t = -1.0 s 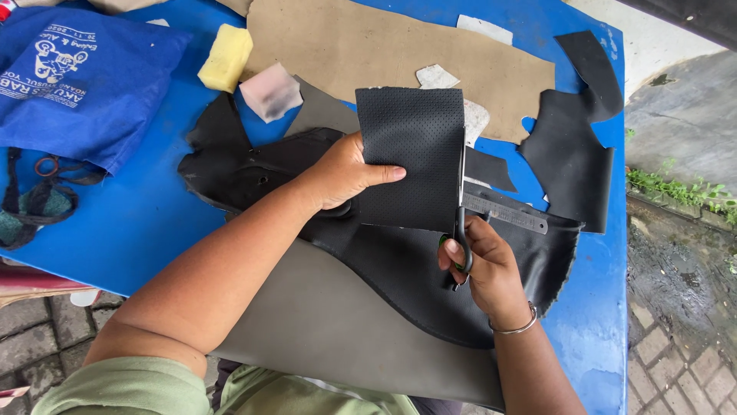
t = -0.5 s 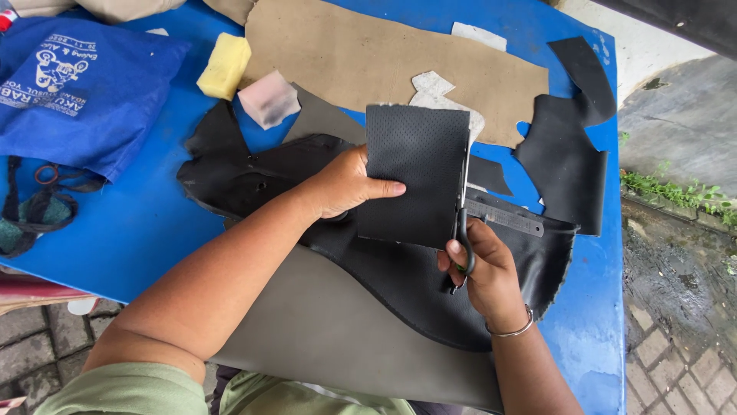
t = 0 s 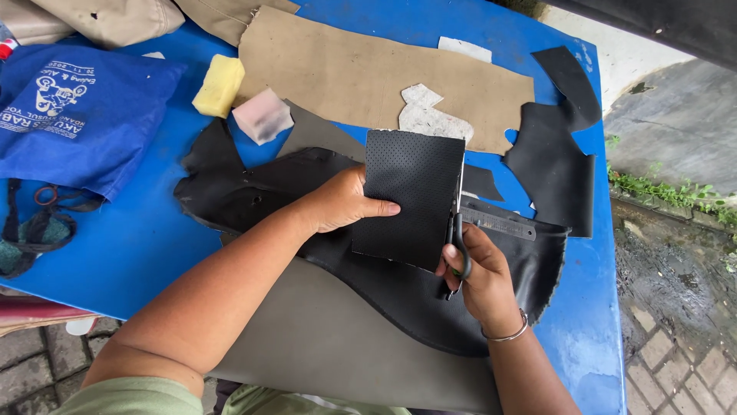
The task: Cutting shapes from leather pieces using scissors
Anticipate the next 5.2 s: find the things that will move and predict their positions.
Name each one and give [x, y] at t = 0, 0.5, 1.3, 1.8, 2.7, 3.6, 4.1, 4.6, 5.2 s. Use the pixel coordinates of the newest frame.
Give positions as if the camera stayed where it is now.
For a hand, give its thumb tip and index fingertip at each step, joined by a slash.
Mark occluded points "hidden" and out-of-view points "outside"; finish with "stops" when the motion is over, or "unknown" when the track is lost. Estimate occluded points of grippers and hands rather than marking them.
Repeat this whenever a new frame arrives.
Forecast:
black textured leather rectangle: [409, 201] [399, 199] [426, 208] [390, 150] [405, 168] [402, 179] [407, 187] [398, 226] [412, 203]
black-handled scissors: [457, 214] [465, 209] [526, 205] [457, 209] [459, 212] [459, 212] [466, 212] [519, 203] [494, 208]
left hand: [399, 208]/[405, 174] [390, 179]/[397, 167] [409, 213]/[410, 188] [363, 146]/[357, 129] [376, 160]/[377, 140] [376, 170]/[379, 149] [378, 178]/[383, 157] [385, 207]/[392, 183] [406, 212]/[399, 174]
right hand: [447, 246]/[442, 236] [459, 241]/[448, 225] [470, 224]/[491, 212] [449, 244]/[441, 225] [448, 240]/[439, 230] [450, 240]/[438, 235] [456, 239]/[451, 238] [466, 229]/[484, 201] [445, 237]/[459, 221]

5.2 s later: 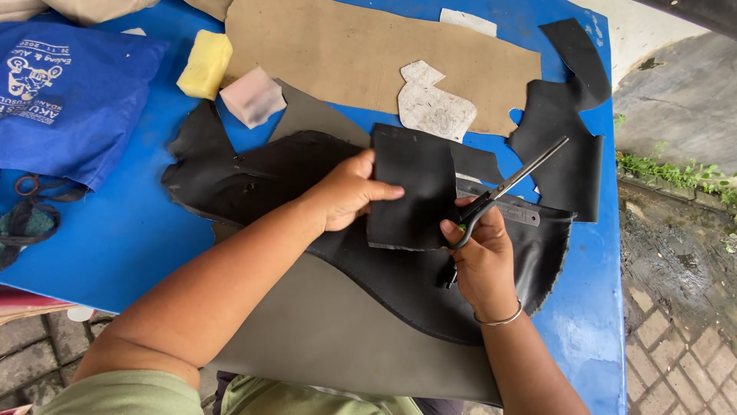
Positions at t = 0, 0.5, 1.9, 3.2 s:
black textured leather rectangle: [412, 189] [383, 131] [399, 159] [379, 192]
black-handled scissors: [497, 194] [436, 209] [449, 207] [463, 212]
left hand: [406, 199]/[399, 159] [365, 136]/[357, 88] [387, 160]/[386, 111] [374, 146]/[378, 145]
right hand: [447, 224]/[460, 207] [437, 245]/[418, 224] [438, 234]/[430, 232] [467, 251]/[452, 235]

